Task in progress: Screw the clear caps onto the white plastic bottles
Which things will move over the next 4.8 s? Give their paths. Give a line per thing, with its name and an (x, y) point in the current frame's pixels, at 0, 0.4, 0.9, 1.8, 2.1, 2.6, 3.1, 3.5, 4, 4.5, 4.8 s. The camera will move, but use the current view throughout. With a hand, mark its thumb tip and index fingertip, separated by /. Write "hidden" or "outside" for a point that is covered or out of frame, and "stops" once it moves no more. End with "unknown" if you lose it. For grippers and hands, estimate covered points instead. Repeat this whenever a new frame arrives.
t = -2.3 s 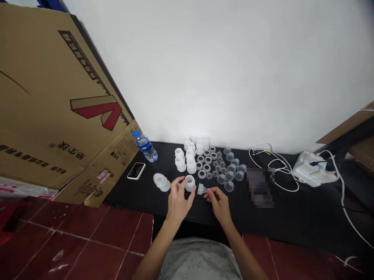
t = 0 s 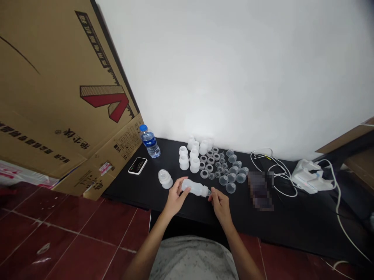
left hand: (189, 186)/(188, 178) (189, 187)/(187, 178) (190, 187)/(188, 179) (191, 188)/(190, 183) (191, 189)/(190, 183) (195, 195)/(192, 184) (197, 196)/(195, 188) (197, 197)/(196, 188) (198, 198)/(197, 186) stops
right hand: (212, 189)/(210, 200) (213, 189)/(213, 202) (203, 197)/(205, 187) (204, 196)/(204, 187) (204, 196)/(204, 188) (206, 196)/(209, 184) (205, 196)/(206, 187) (206, 195)/(207, 187) (206, 195)/(208, 186) (206, 195)/(207, 186) (209, 192)/(207, 188)

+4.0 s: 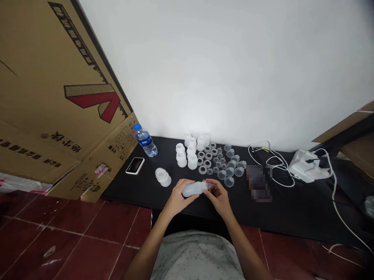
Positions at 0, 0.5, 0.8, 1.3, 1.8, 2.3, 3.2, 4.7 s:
white plastic bottle: (192, 189) (192, 190) (192, 190) (191, 190) (191, 190) (193, 187) (193, 184) (189, 182)
screw collar with clear nipple: (205, 186) (205, 187) (204, 187) (204, 187) (204, 188) (204, 187) (203, 181) (199, 181)
clear plastic cap: (229, 182) (229, 182) (229, 182) (229, 182) (229, 182) (229, 182) (229, 183) (212, 184)
left hand: (197, 194)/(195, 183) (198, 196)/(197, 182) (198, 195)/(198, 184) (198, 195)/(198, 185) (198, 195)/(197, 185) (193, 191)/(195, 181) (193, 189)/(193, 177) (185, 186)/(190, 175)
right hand: (204, 190)/(206, 182) (205, 191)/(206, 182) (207, 188)/(205, 184) (203, 192)/(206, 181) (203, 192)/(207, 181) (208, 188)/(208, 182) (226, 185)/(230, 179) (217, 182)/(217, 180)

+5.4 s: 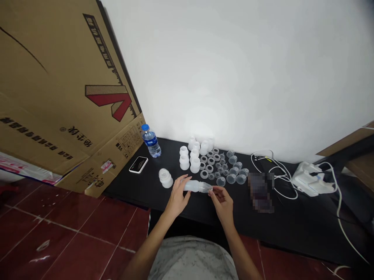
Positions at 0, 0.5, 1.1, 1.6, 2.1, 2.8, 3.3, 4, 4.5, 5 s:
white plastic bottle: (192, 186) (192, 187) (191, 187) (191, 188) (193, 190) (195, 190) (187, 179) (174, 171) stops
screw collar with clear nipple: (202, 187) (202, 188) (201, 190) (201, 191) (195, 186) (197, 187) (186, 178) (172, 166) stops
clear plastic cap: (206, 188) (205, 189) (204, 191) (204, 193) (195, 184) (197, 185) (186, 176) (171, 164) stops
translucent screw ring: (204, 174) (204, 174) (204, 174) (204, 174) (204, 174) (204, 174) (204, 174) (204, 174) (203, 179) (195, 178)
clear silicone nipple: (212, 177) (212, 177) (212, 177) (212, 177) (212, 177) (212, 177) (212, 177) (212, 177) (212, 177) (204, 186)
left hand: (187, 189)/(192, 177) (188, 189)/(193, 178) (186, 190)/(192, 177) (185, 191)/(193, 178) (195, 194)/(195, 180) (196, 196)/(198, 183) (191, 180)/(194, 170) (197, 184)/(200, 178) (203, 186)/(203, 183) (198, 178)/(197, 182)
right hand: (210, 191)/(211, 189) (210, 193)/(210, 189) (207, 196)/(209, 196) (207, 197)/(209, 199) (205, 198)/(203, 196) (202, 198)/(200, 199) (204, 196)/(201, 198) (207, 193)/(205, 188) (211, 179)/(211, 172) (205, 184)/(202, 183)

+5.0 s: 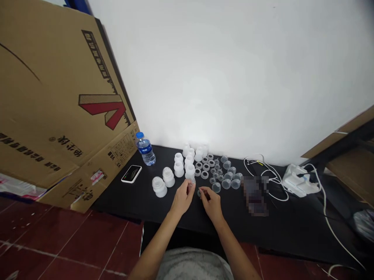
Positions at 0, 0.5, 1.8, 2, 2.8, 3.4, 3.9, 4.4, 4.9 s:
translucent screw ring: (191, 184) (191, 185) (194, 183) (198, 187) (200, 191) (203, 192) (197, 187) (196, 191) (196, 191)
clear silicone nipple: (200, 193) (199, 192) (200, 190) (201, 190) (202, 192) (204, 193) (198, 186) (198, 191) (199, 191)
left hand: (194, 185)/(193, 188) (195, 185)/(194, 188) (196, 186)/(195, 181) (199, 190)/(201, 185) (198, 197)/(205, 191) (200, 200)/(208, 188) (194, 189)/(196, 185) (194, 191)/(197, 190) (195, 191)/(194, 185)

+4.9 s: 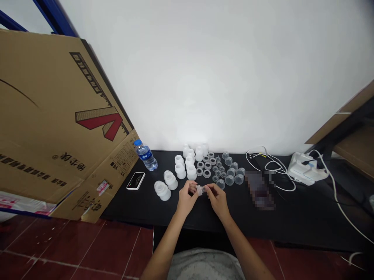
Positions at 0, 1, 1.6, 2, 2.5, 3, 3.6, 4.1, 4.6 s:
translucent screw ring: (199, 191) (198, 187) (198, 183) (200, 182) (202, 183) (201, 185) (205, 185) (202, 186) (202, 187)
clear silicone nipple: (203, 191) (201, 188) (202, 186) (203, 185) (205, 185) (205, 186) (209, 184) (207, 185) (206, 186)
white plastic bottle: (192, 173) (192, 173) (192, 173) (191, 172) (193, 181) (189, 186) (191, 189) stops
left hand: (198, 191)/(196, 185) (201, 190)/(203, 189) (189, 184)/(190, 177) (195, 174)/(195, 166) (198, 182)/(190, 170) (190, 189)/(189, 181) (190, 190)/(188, 184) (189, 189)/(186, 181) (187, 187)/(187, 184)
right hand: (206, 187)/(204, 189) (203, 190)/(203, 186) (205, 188)/(204, 189) (204, 188)/(205, 189) (207, 186)/(207, 189) (209, 185)/(207, 188) (212, 183)/(210, 182) (210, 184)/(209, 182) (208, 187)/(208, 185)

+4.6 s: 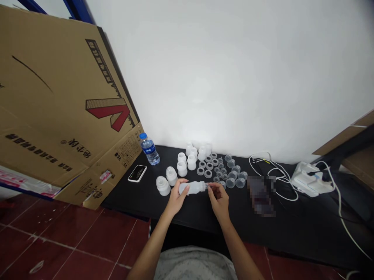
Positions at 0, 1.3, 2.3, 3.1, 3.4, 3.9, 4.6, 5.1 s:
clear silicone nipple: (206, 186) (205, 192) (205, 191) (205, 187) (205, 191) (205, 191) (205, 195) (203, 193)
right hand: (209, 187)/(209, 185) (207, 187)/(210, 199) (209, 187)/(210, 200) (208, 187)/(207, 191) (208, 187)/(207, 193) (209, 186)/(207, 196) (200, 194)/(201, 194) (198, 198)/(198, 188)

